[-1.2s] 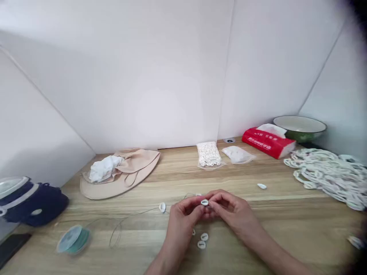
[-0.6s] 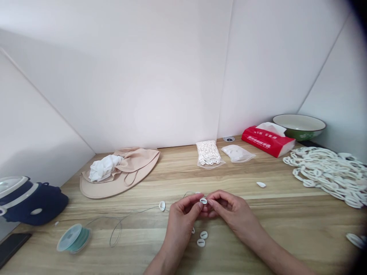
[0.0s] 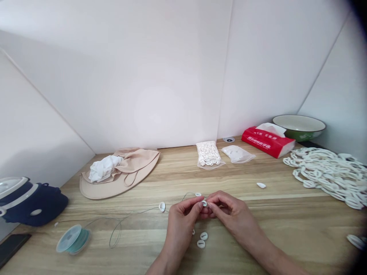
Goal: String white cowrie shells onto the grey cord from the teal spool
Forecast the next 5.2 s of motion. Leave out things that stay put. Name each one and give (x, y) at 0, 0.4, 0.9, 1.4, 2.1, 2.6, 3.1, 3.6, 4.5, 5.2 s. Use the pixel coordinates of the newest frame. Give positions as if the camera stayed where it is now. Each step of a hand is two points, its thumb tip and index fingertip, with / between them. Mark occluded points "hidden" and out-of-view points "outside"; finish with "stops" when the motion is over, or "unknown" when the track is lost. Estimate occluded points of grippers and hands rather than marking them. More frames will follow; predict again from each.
white cowrie shell: (204, 203) (203, 205) (206, 206) (206, 205) (205, 202) (206, 205) (203, 201) (199, 200) (210, 210) (202, 202)
left hand: (205, 202)/(206, 198) (202, 202)/(204, 195) (199, 201)/(194, 186) (202, 202)/(197, 189) (206, 206)/(206, 198) (207, 206)/(210, 204) (207, 202)/(204, 201) (203, 199)/(200, 198) (211, 213)/(213, 209) (206, 201)/(204, 202)
right hand: (208, 203)/(207, 209) (207, 204)/(206, 206) (208, 209)/(204, 208) (206, 208)/(204, 211) (209, 199)/(212, 205) (208, 198)/(213, 204) (212, 195)/(215, 202) (214, 194)/(218, 201) (218, 191)/(219, 196) (209, 199)/(211, 208)

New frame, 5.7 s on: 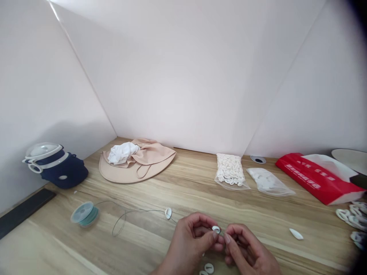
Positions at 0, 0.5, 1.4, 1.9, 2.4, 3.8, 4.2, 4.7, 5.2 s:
white cowrie shell: (216, 229) (216, 230) (217, 232) (217, 231) (218, 231) (219, 241) (219, 244) (219, 233) (219, 233)
left hand: (225, 234)/(218, 230) (223, 232)/(218, 229) (225, 235)/(221, 232) (224, 234)/(220, 231) (225, 235)/(221, 232) (222, 231)/(223, 238) (221, 230)/(223, 242) (224, 236)/(223, 230) (221, 239)/(222, 223)

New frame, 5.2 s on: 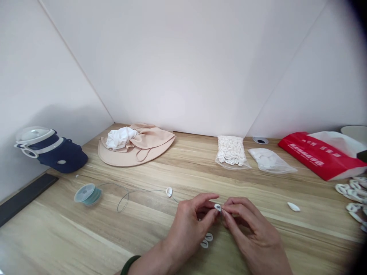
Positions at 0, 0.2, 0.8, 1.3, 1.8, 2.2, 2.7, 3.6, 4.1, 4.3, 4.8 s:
white cowrie shell: (218, 207) (218, 207) (218, 208) (218, 212) (218, 213) (218, 206) (217, 208) (217, 211) (218, 207) (218, 210) (226, 219)
thin grey cord: (152, 191) (152, 191) (152, 191) (151, 191) (151, 190) (152, 191) (152, 191) (152, 191) (151, 192) (150, 193) (146, 204)
left hand: (219, 212)/(221, 198) (218, 213)/(221, 197) (220, 213)/(219, 194) (221, 207)/(223, 211) (222, 206)/(223, 212) (223, 209)/(222, 205) (223, 211)/(222, 207) (219, 209)/(219, 191) (210, 211)/(224, 191) (211, 212)/(229, 195) (213, 204)/(229, 183)
right hand: (226, 213)/(222, 215) (226, 214)/(221, 214) (224, 212)/(223, 215) (223, 211)/(221, 213) (224, 210)/(222, 211) (227, 211)/(223, 210) (226, 213)/(221, 211) (223, 214)/(219, 214) (230, 208)/(224, 202) (226, 207)/(219, 199) (228, 211)/(226, 217)

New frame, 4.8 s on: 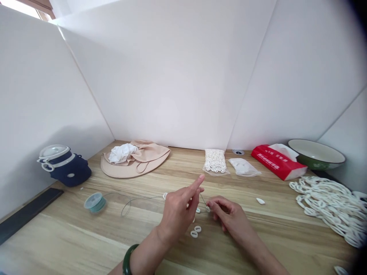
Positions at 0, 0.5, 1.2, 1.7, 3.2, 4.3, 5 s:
white cowrie shell: (208, 209) (217, 204) (229, 198) (229, 209) (226, 217) hidden hidden
thin grey cord: (151, 199) (149, 200) (152, 200) (176, 204) (155, 200) stops
left hand: (197, 195)/(205, 177) (213, 186)/(219, 170) (205, 204)/(209, 202) (178, 196)/(182, 193) (229, 221)/(229, 216) (212, 219)/(211, 221) (209, 221)/(208, 224)
right hand: (209, 201)/(209, 208) (218, 199)/(214, 202) (245, 184)/(242, 186) (245, 185)/(243, 186) (238, 218)/(235, 220) (276, 233)/(271, 213) (256, 233)/(249, 212)

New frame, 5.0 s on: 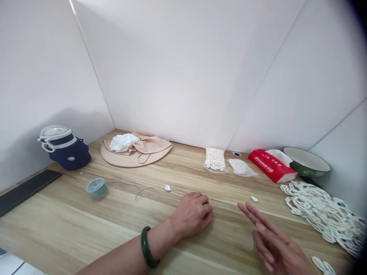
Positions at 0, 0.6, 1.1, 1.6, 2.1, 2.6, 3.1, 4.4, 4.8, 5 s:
left hand: (209, 213)/(207, 215) (202, 196)/(201, 200) (190, 189)/(193, 193) (198, 192)/(202, 195) (224, 215)/(225, 222) (208, 202)/(210, 206) (200, 195)/(200, 200) (185, 200)/(189, 204) (190, 202)/(194, 207) (190, 201)/(193, 208)

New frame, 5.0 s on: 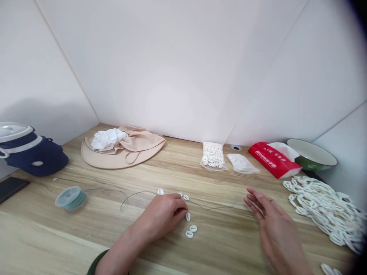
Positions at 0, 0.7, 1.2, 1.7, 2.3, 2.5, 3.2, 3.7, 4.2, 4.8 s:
white cowrie shell: (188, 216) (188, 216) (193, 218) (191, 203) (192, 203) (193, 203) (195, 202) (193, 198) (195, 199) (196, 200)
left hand: (184, 210)/(188, 218) (183, 219)/(191, 218) (195, 225)/(195, 212) (194, 206)/(194, 203) (193, 199)/(194, 206) (195, 200)/(195, 207) (201, 203)/(199, 199) (197, 198)/(199, 196) stops
right hand: (255, 193)/(253, 195) (239, 194)/(238, 196) (205, 197)/(204, 201) (201, 202)/(200, 205) (198, 208)/(196, 207) (198, 207)/(197, 207) (204, 205)/(202, 206) (205, 204)/(204, 205) (205, 203)/(205, 208) (206, 204)/(206, 209)

